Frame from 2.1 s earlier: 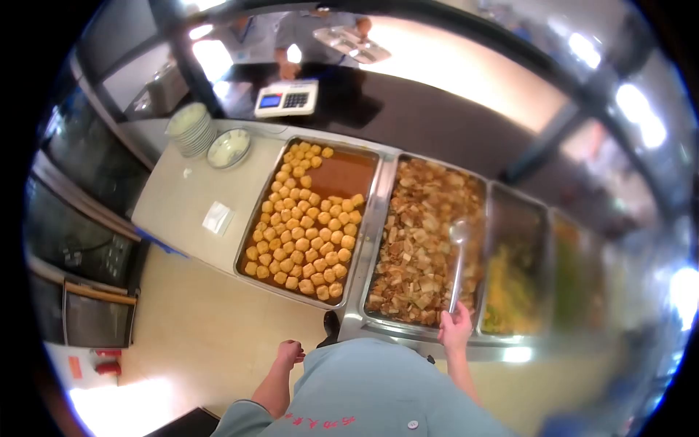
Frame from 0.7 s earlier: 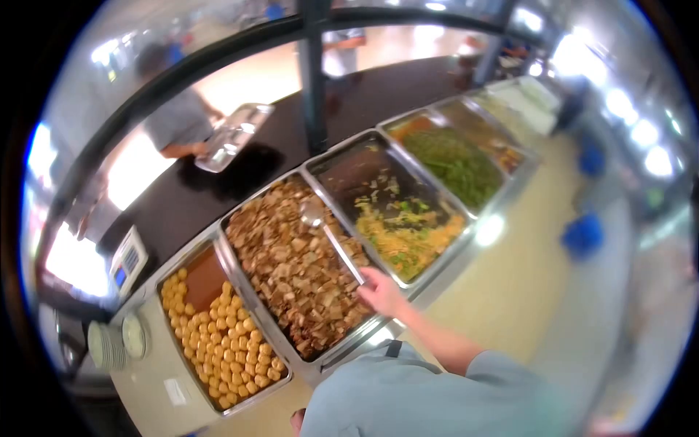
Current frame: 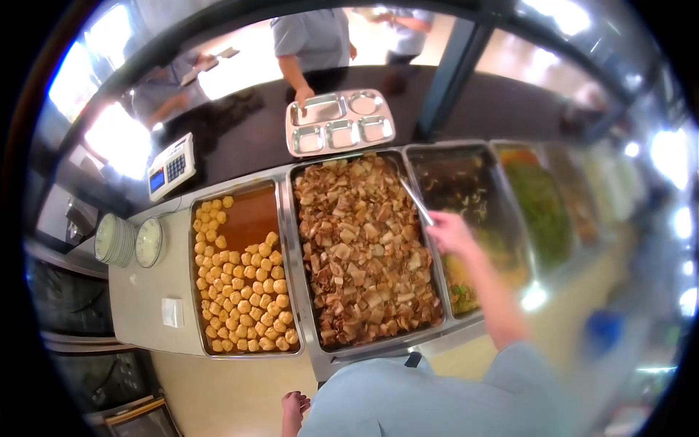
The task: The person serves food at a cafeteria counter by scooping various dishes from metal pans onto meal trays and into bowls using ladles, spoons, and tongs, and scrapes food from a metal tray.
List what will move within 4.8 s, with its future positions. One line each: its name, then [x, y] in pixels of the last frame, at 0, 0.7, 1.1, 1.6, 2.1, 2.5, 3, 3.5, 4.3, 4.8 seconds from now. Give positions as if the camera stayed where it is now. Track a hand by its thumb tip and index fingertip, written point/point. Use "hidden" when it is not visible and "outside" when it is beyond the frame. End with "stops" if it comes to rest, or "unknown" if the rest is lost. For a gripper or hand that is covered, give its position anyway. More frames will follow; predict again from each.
steel ladle with wooden grip: [411, 194] [410, 203] [409, 188] [329, 158] [355, 165] [394, 223] [450, 264] [555, 198] [561, 179] [546, 161]
left hand: [298, 394]/[300, 392] [296, 392]/[297, 389] [301, 396]/[303, 394] [299, 396]/[301, 395] [298, 396]/[300, 397] [309, 396]/[311, 394] [331, 381]/[331, 379] [400, 384]/[398, 382] [452, 372]/[449, 371] [498, 359]/[493, 359]
right hand: [428, 226]/[426, 215] [430, 226]/[422, 223] [438, 220]/[427, 212] [350, 186]/[348, 179] [372, 215]/[374, 194] [418, 273]/[415, 248] [464, 320]/[461, 298] [565, 232]/[565, 219] [576, 193]/[569, 190] [563, 180]/[556, 170]

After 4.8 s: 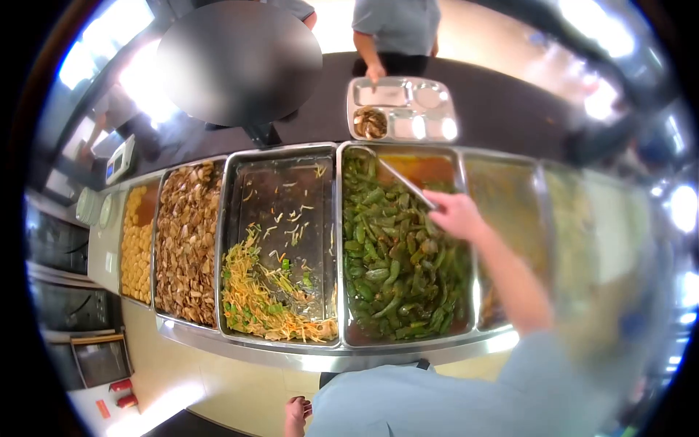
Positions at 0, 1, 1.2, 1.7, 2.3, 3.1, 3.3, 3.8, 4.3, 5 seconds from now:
steel ladle with wooden grip: [399, 177] [400, 203] [414, 190] [392, 199] [390, 195] [433, 138] [440, 140] [455, 239] [531, 274] [522, 291]
left hand: [302, 399]/[303, 396] [302, 396]/[303, 393] [301, 395]/[303, 391] [309, 397]/[311, 394] [302, 396]/[304, 392] [305, 392]/[307, 390] [304, 393]/[306, 391] [302, 379]/[304, 378] [317, 378]/[318, 375] [386, 390]/[384, 386]
right hand: [434, 212]/[424, 193] [439, 226]/[426, 221] [452, 222]/[441, 214] [421, 217]/[415, 212] [420, 213]/[405, 208] [446, 177]/[446, 164] [451, 187]/[453, 168] [452, 300]/[464, 279] [533, 315]/[538, 299] [542, 317]/[532, 310]

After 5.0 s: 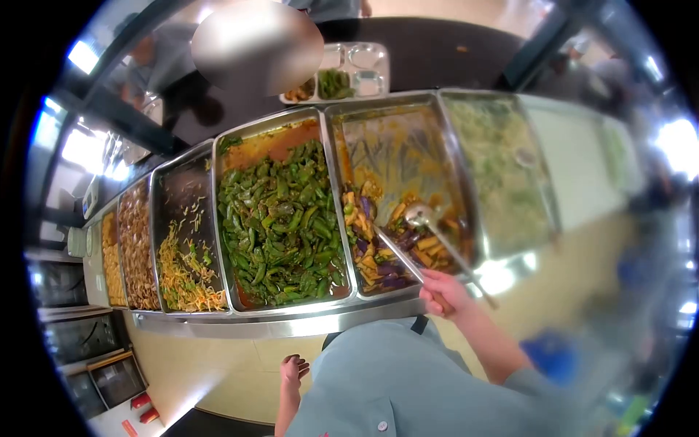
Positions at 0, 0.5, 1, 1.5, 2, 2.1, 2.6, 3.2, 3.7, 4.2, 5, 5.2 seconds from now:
steel ladle with wooden grip: [393, 247] [416, 153] [389, 93] [392, 157] [396, 250] [398, 251] [406, 110] [358, 111] [162, 257] [126, 214] [126, 219] [123, 223]
left hand: [297, 359]/[299, 355] [302, 360]/[304, 358] [305, 363]/[307, 362] [305, 360]/[307, 358] [305, 364]/[308, 362] [304, 364]/[307, 362] [305, 366]/[307, 364] [300, 379]/[303, 378] [256, 390]/[258, 388] [228, 408]/[230, 410] [180, 372]/[183, 371] [168, 362]/[171, 361]
right hand: [428, 280]/[416, 270] [452, 192]/[440, 181] [407, 135]/[409, 115] [426, 196]/[421, 175] [437, 293]/[430, 276] [439, 288]/[429, 275] [439, 146]/[430, 136] [382, 166]/[381, 141] [184, 287]/[186, 270] [140, 220]/[134, 214] [131, 227]/[134, 224] [129, 236]/[128, 233]

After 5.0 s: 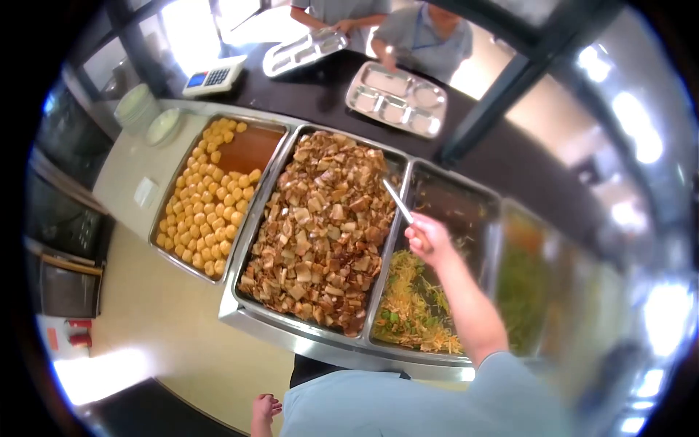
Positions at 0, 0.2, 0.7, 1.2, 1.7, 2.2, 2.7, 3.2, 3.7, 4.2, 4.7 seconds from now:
steel ladle with wooden grip: [393, 194] [389, 197] [392, 168] [377, 115] [400, 180] [393, 195] [458, 262] [535, 297] [552, 269] [537, 259] [540, 266]
left hand: [269, 397]/[271, 395] [248, 379]/[251, 376] [248, 364]/[250, 364] [248, 368]/[248, 370] [249, 364]/[253, 363] [247, 365]/[249, 363] [272, 368]/[274, 365] [317, 394]/[317, 391] [384, 411]/[381, 408] [382, 409]/[380, 406] [383, 402]/[381, 398]
right hand: [416, 220]/[407, 213] [407, 228]/[399, 220] [417, 203]/[405, 190] [375, 152]/[382, 141] [404, 227]/[411, 211] [403, 241]/[406, 221] [451, 313]/[458, 296] [537, 333]/[538, 320] [547, 292]/[547, 285] [541, 278]/[537, 276] [546, 287]/[542, 286]

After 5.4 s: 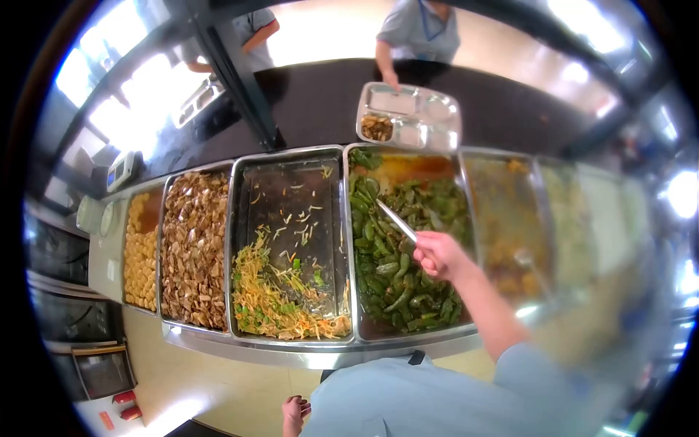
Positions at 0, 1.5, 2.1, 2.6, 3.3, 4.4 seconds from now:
steel ladle with wooden grip: [392, 216] [440, 147] [535, 267] [565, 243] [572, 293] [557, 283]
steel ladle with wooden grip: [538, 277] [538, 277] [538, 277] [538, 277] [540, 286] [511, 298]
left hand: [299, 399]/[301, 396] [300, 395]/[301, 399] [308, 378]/[310, 377] [390, 388]/[391, 388] [554, 323]/[562, 315] [513, 350]/[522, 341]
right hand: [421, 240]/[411, 238] [443, 197]/[449, 182] [530, 310]/[539, 296] [572, 276]/[573, 263] [582, 328]/[579, 319] [568, 315]/[564, 304]

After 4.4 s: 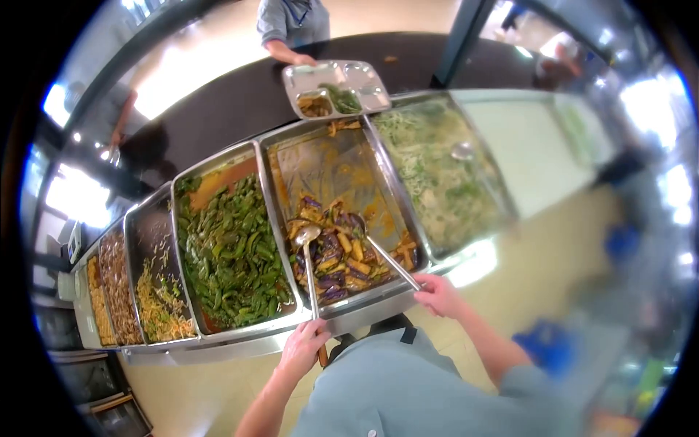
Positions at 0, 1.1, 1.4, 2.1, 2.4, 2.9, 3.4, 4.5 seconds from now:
steel ladle with wooden grip: [384, 255] [428, 147] [428, 150] [389, 101] [388, 105] [421, 140] [245, 230] [110, 250]
steel ladle with wooden grip: [311, 284] [315, 270] [315, 269] [314, 271] [313, 268] [307, 279] [290, 314] hidden
left hand: [319, 347]/[327, 337] [330, 334]/[334, 325] [329, 333]/[332, 326] [330, 336]/[327, 326] [328, 335]/[324, 326] [324, 339]/[318, 332] [289, 380]/[284, 371] [197, 427]/[197, 427]
right hand: [418, 297]/[410, 280] [452, 165]/[446, 166] [452, 171]/[448, 169] [398, 125]/[396, 118] [394, 139]/[398, 123] [429, 173]/[428, 156] [275, 276]/[275, 252] [122, 252]/[118, 248]

